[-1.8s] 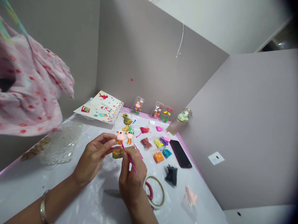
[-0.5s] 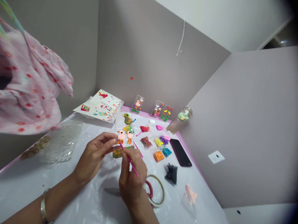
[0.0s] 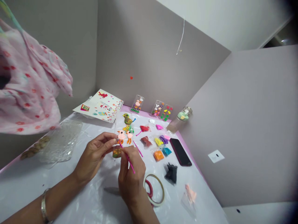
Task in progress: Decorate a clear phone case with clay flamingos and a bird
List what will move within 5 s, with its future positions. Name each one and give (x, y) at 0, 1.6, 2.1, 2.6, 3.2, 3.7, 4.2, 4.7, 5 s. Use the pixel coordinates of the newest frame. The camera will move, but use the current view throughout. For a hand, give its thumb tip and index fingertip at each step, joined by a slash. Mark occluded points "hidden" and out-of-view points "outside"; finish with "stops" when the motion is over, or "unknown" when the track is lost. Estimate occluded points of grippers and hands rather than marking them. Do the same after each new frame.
clear phone case with clay birds: (125, 136) (123, 135) (122, 134) (121, 133) (122, 136) (123, 140) (123, 143) (112, 151) (112, 152)
left hand: (118, 140)/(117, 139) (117, 134)/(114, 134) (116, 136)/(115, 134) (114, 132)/(112, 131) (116, 134)/(115, 133) (117, 136)/(118, 135) (112, 132)/(117, 134) (114, 138)/(115, 126) (113, 136)/(114, 127)

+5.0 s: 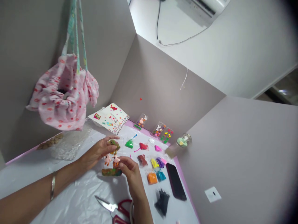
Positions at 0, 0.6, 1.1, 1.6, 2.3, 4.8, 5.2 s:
clear phone case with clay birds: (113, 161) (126, 152) (121, 151) (113, 142) (118, 151) (119, 155) (119, 155)
left hand: (117, 146)/(119, 138) (118, 146)/(121, 146) (116, 144)/(117, 143) (108, 135)/(110, 135) (114, 143)/(116, 143) (113, 145)/(113, 145) (113, 144)/(114, 145)
right hand: (118, 163)/(116, 160) (132, 158)/(131, 154) (131, 156)/(127, 153) (128, 156)/(128, 155) (121, 160)/(120, 158) unknown

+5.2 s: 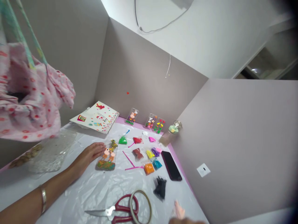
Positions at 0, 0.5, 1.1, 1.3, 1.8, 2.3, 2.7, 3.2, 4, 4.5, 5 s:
bag of orange clay: (149, 169) (149, 169) (149, 169) (149, 169) (149, 169) (150, 170) (150, 171) (141, 158) (121, 165) (148, 167) (148, 168)
bag of blue clay: (157, 164) (157, 164) (157, 164) (157, 164) (157, 164) (157, 164) (157, 164) (157, 164) (157, 164) (156, 158) (155, 151)
left hand: (103, 144)/(104, 145) (103, 143)/(103, 141) (104, 144)/(103, 143) (104, 145)/(103, 143) (103, 146)/(103, 144) (104, 147)/(104, 145) (104, 146)/(104, 145) (109, 149)/(109, 149) (116, 162)/(110, 171) (117, 163)/(112, 173) (119, 174)/(114, 177)

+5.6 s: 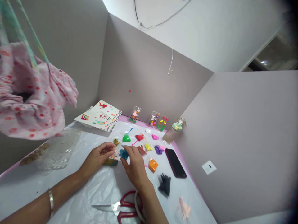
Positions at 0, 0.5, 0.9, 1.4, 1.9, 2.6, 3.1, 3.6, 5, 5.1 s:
bag of blue clay: (124, 154) (122, 151) (121, 148) (121, 151) (122, 152) (121, 155) (122, 153) (122, 152) (119, 152) (119, 151)
left hand: (117, 150)/(115, 149) (117, 149)/(113, 154) (120, 157)/(114, 160) (119, 157)/(113, 160) (118, 157)/(112, 161) (119, 158)/(115, 165) stops
right hand: (123, 158)/(121, 147) (119, 157)/(121, 146) (116, 156)/(119, 160) (119, 156)/(119, 163) (118, 159)/(121, 165) (120, 162)/(122, 169) (119, 161)/(121, 168) stops

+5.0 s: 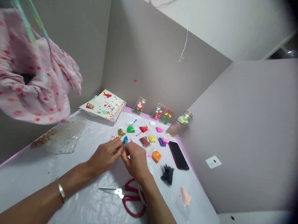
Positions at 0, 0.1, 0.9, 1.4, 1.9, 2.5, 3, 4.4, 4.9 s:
bag of blue clay: (125, 141) (125, 140) (125, 139) (124, 140) (129, 146) (131, 144) (130, 144) (132, 144) (129, 147)
left hand: (122, 147)/(120, 154) (122, 147)/(120, 153) (124, 147)/(121, 152) (123, 144)/(116, 150) (124, 142)/(121, 144) (123, 140)/(120, 145) (123, 144)/(122, 144) (121, 138)/(121, 136) (124, 145)/(125, 141)
right hand: (125, 150)/(125, 155) (125, 150)/(125, 156) (126, 149)/(125, 155) (122, 150)/(122, 156) (129, 141)/(128, 139) (130, 142)/(129, 139) (129, 143)/(128, 140) (131, 141)/(131, 138) (128, 143)/(128, 141)

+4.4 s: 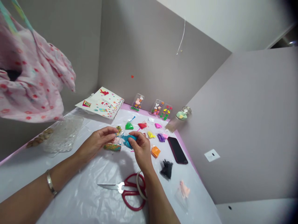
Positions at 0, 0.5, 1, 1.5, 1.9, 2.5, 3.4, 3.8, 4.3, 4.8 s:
bag of blue clay: (129, 141) (126, 143) (134, 139) (144, 138) (153, 138) (167, 152) stops
small piece of blue clay: hidden hidden (116, 137) (108, 133) (111, 135) (116, 138) (125, 140) (121, 142) hidden hidden
left hand: (118, 135)/(118, 133) (121, 141)/(122, 137) (116, 133)/(118, 133) (111, 127)/(114, 125) (114, 130)/(117, 128) (121, 140)/(120, 139) (121, 138)/(120, 140) (124, 144)/(122, 140) (121, 136)/(120, 145) (109, 127)/(109, 129)
right hand: (128, 138)/(128, 135) (125, 140)/(125, 138) (134, 136)/(133, 134) (136, 138)/(142, 134) (150, 132)/(151, 132) (134, 137)/(132, 134) (125, 139)/(120, 138) (122, 139)/(122, 144) (122, 140)/(123, 144) (126, 137)/(125, 139)

